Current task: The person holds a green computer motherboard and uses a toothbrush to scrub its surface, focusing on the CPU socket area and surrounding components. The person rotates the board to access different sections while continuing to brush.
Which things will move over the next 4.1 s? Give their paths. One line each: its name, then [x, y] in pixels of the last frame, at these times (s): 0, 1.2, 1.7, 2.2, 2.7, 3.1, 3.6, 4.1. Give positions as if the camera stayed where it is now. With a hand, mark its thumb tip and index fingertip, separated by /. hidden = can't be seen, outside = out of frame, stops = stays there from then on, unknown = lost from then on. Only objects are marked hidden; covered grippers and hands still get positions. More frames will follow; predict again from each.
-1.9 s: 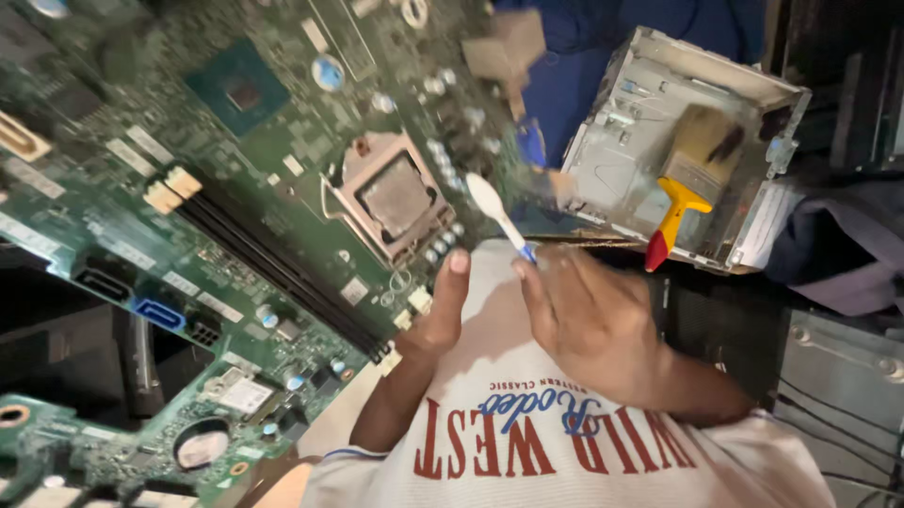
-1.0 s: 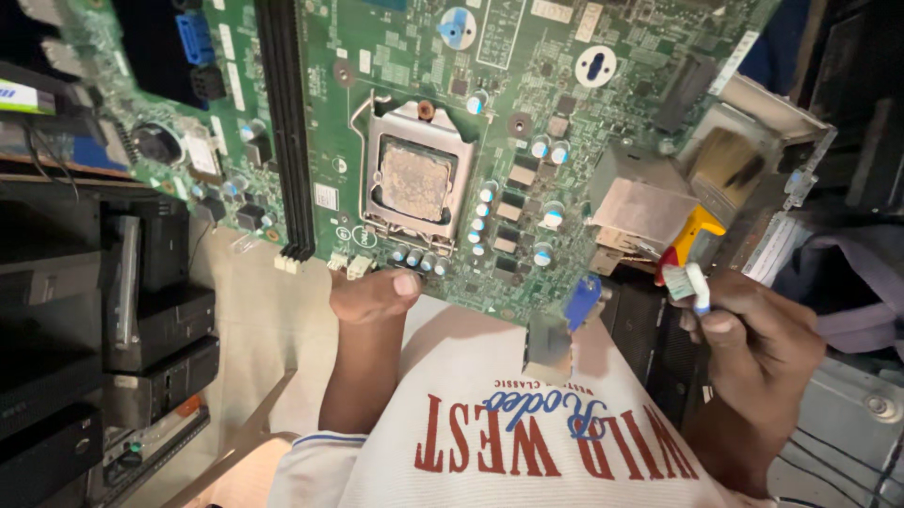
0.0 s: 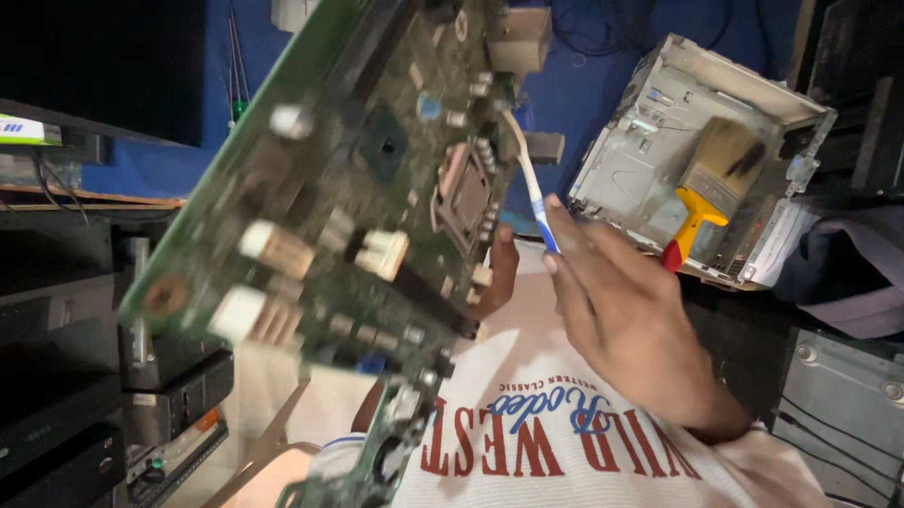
green computer motherboard: [367, 219] [447, 134] [399, 122] [400, 128] [394, 131] [463, 159] [519, 144] [563, 118]
white and blue toothbrush: [541, 214] [749, 203] [713, 187] [707, 198] [687, 229] [778, 121] [670, 147] [706, 156]
left hand: [489, 260]/[478, 244] [426, 262]/[417, 170] [403, 259]/[389, 168] [384, 265]/[372, 170] [378, 263]/[368, 167] [411, 271]/[414, 185] [372, 219]/[440, 185] [506, 232]/[493, 180]
right hand: [557, 263]/[549, 204] [744, 206]/[703, 199] [710, 188]/[705, 197] [710, 195]/[708, 195] [683, 224]/[714, 207] [766, 144]/[692, 143] [613, 175]/[602, 136] [630, 161]/[640, 107]

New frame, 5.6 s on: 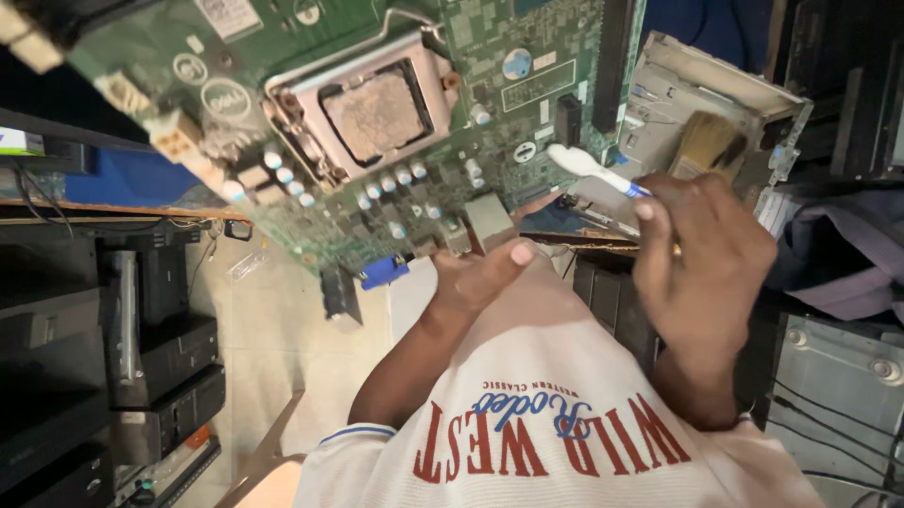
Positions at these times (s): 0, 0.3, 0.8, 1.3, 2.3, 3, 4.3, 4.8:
green computer motherboard: [381, 92] [389, 91] [410, 85] [442, 85] [417, 97] [415, 115] [363, 127] [361, 121]
white and blue toothbrush: [626, 186] [609, 177] [599, 194] [647, 187] [564, 234] [545, 250] [498, 290] [504, 300]
left hand: [520, 251]/[500, 179] [536, 249]/[527, 213] [537, 249]/[533, 208] [552, 243]/[546, 208] [552, 244]/[543, 220] [581, 256]/[575, 234] [592, 269]/[585, 237] [577, 247]/[566, 214]
right hand: [633, 203]/[628, 197] [634, 200]/[641, 195] [633, 206]/[644, 191] [649, 193]/[672, 173] [587, 258]/[586, 230] [567, 296]/[534, 225] [515, 295]/[497, 255] [523, 324]/[508, 284]

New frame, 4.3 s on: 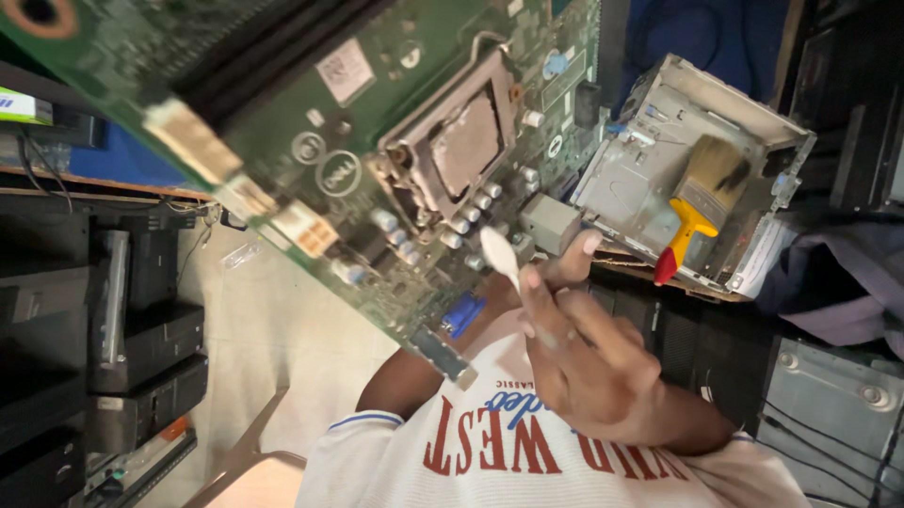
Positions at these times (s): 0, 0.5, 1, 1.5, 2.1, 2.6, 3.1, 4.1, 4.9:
green computer motherboard: [388, 120] [387, 114] [402, 132] [446, 126] [535, 123] [488, 126] [560, 141] [509, 122] [519, 118]
white and blue toothbrush: [525, 294] [526, 304] [514, 307] [613, 244] [680, 192] [567, 240] [581, 251] [627, 219] [724, 185]
left hand: [606, 279]/[601, 248] [592, 257]/[584, 223] [610, 280]/[604, 244] [600, 284]/[594, 244] [608, 312]/[600, 263] [586, 312]/[575, 284] [590, 318]/[579, 298] [557, 326]/[555, 316] [557, 338]/[558, 305]
right hand: [540, 299]/[530, 258] [541, 329]/[534, 288] [513, 303]/[503, 277] [607, 267]/[586, 253] [657, 231]/[611, 191] [612, 261]/[532, 263] [611, 333]/[550, 280] [675, 278]/[625, 228] [704, 251]/[651, 182]

